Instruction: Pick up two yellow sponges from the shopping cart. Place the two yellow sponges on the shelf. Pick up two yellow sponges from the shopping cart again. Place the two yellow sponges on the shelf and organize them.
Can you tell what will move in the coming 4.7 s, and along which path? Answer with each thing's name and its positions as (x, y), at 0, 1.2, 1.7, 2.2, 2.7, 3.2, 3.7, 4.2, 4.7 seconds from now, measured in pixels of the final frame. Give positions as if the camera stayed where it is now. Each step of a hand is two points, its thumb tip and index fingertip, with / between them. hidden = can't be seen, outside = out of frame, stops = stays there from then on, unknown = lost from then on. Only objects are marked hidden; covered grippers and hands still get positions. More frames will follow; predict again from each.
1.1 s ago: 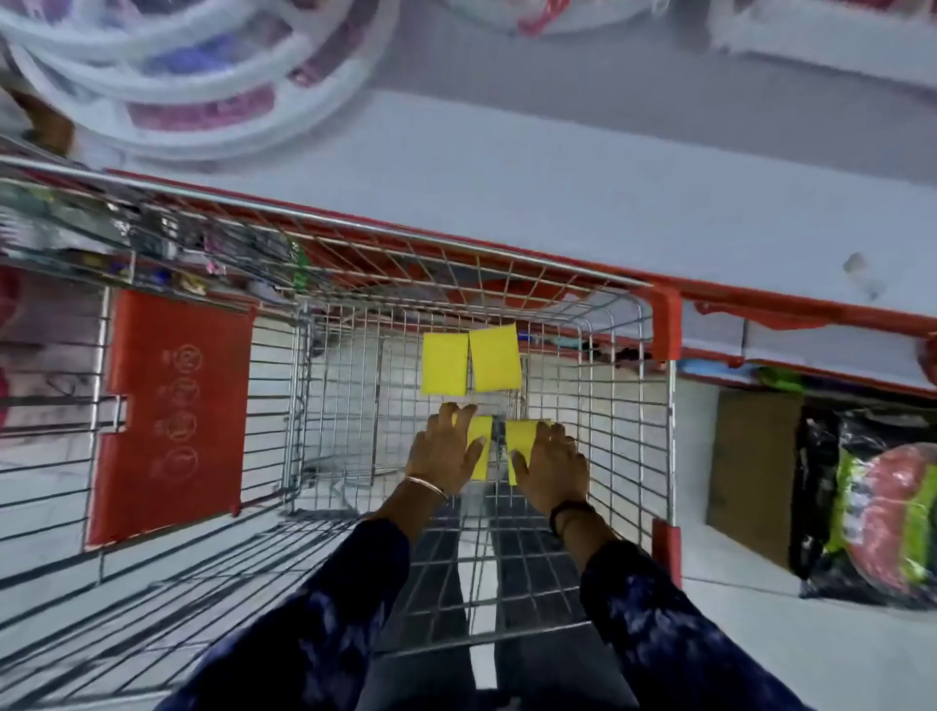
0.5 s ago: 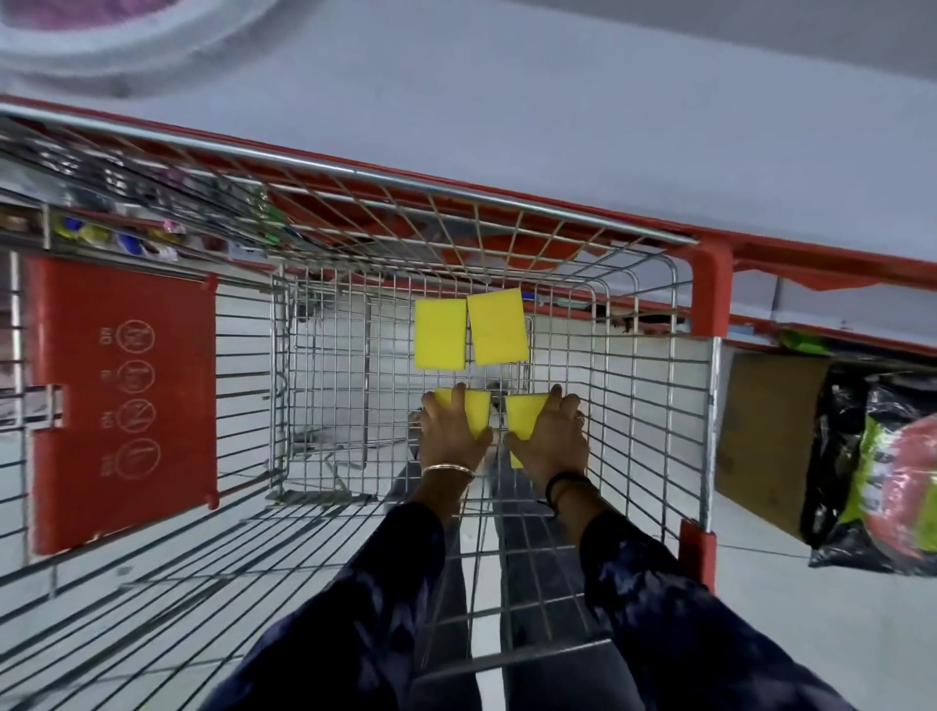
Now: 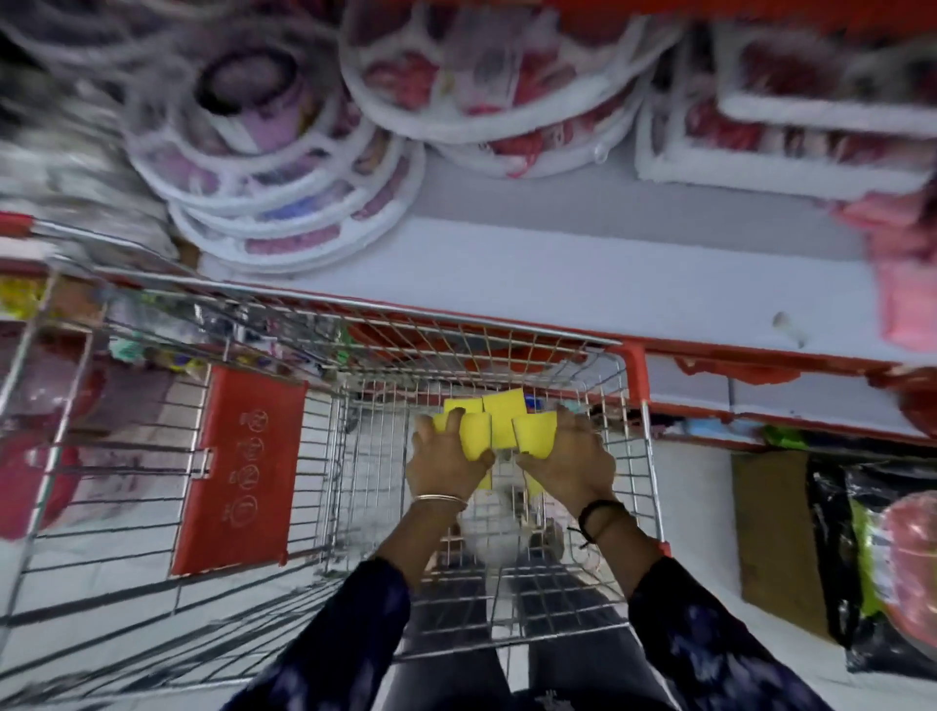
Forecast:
yellow sponge: (464, 443) outside outside outside stops
yellow sponge: (537, 441) outside outside outside stops
yellow sponge: (463, 406) (463, 406) (463, 406) (463, 406) (463, 406) (462, 417) (462, 418) (461, 410) (468, 327)
yellow sponge: (505, 413) (505, 413) (505, 413) (505, 413) (505, 413) (504, 413) (506, 416) (527, 399) (572, 320)
left hand: (494, 453)/(457, 408) outside outside (705, 36)/outside (488, 382)/(476, 370) (479, 436)/(449, 409) (481, 437)/(456, 398) (485, 434)/(449, 383) (505, 333)/(446, 253)
right hand: (513, 455)/(553, 415) outside outside (829, 5)/outside (528, 381)/(536, 364) (494, 435)/(533, 405) (491, 442)/(528, 395) (502, 428)/(552, 377) (542, 347)/(612, 267)

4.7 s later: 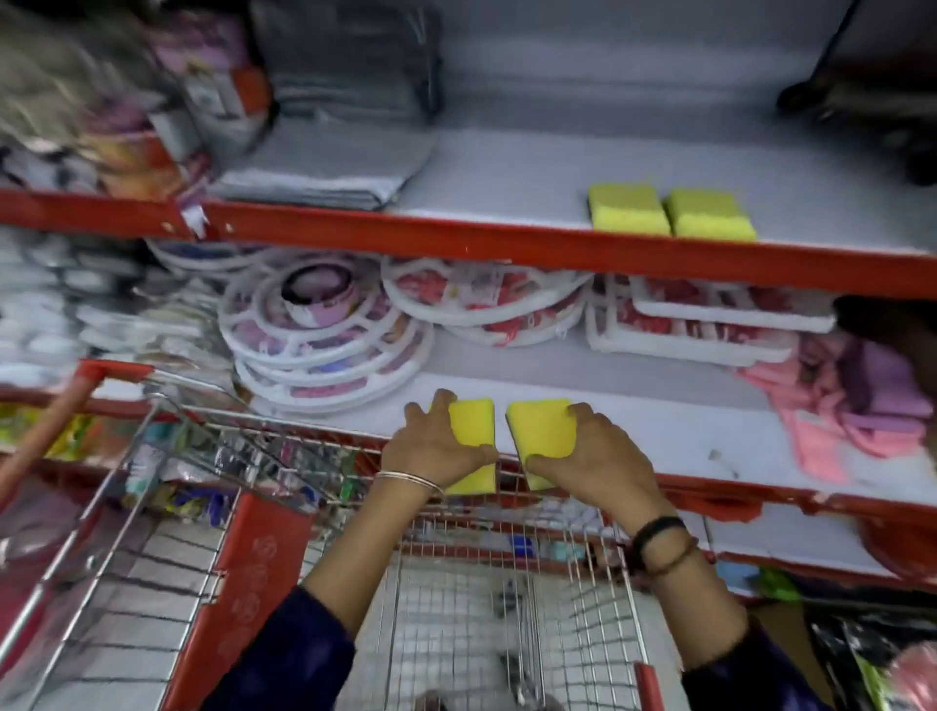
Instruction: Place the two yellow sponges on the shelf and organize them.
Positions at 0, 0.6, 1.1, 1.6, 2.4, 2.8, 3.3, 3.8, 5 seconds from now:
yellow sponge: (710, 216) (710, 216) (710, 216) (710, 216) (710, 216) (702, 212) (691, 213) (694, 214) (688, 208)
yellow sponge: (468, 444) (482, 174) (490, 187) (494, 191) (500, 195) (497, 188) stops
yellow sponge: (542, 440) (578, 170) (552, 186) (559, 194) (569, 202) stops
left hand: (495, 448)/(453, 394) (523, 175)/(472, 130) (523, 199)/(483, 175) (496, 202)/(500, 167) (512, 194)/(514, 165) (623, 193)/(628, 180) (594, 208)/(615, 199) (607, 219)/(615, 203) (545, 209)/(541, 179)
right hand: (521, 457)/(567, 404) (546, 179)/(609, 148) (517, 188)/(571, 179) (549, 200)/(555, 170) (581, 175)/(590, 153) (712, 200)/(690, 184) (699, 211)/(674, 190) (693, 217)/(676, 196) (653, 216)/(666, 198)

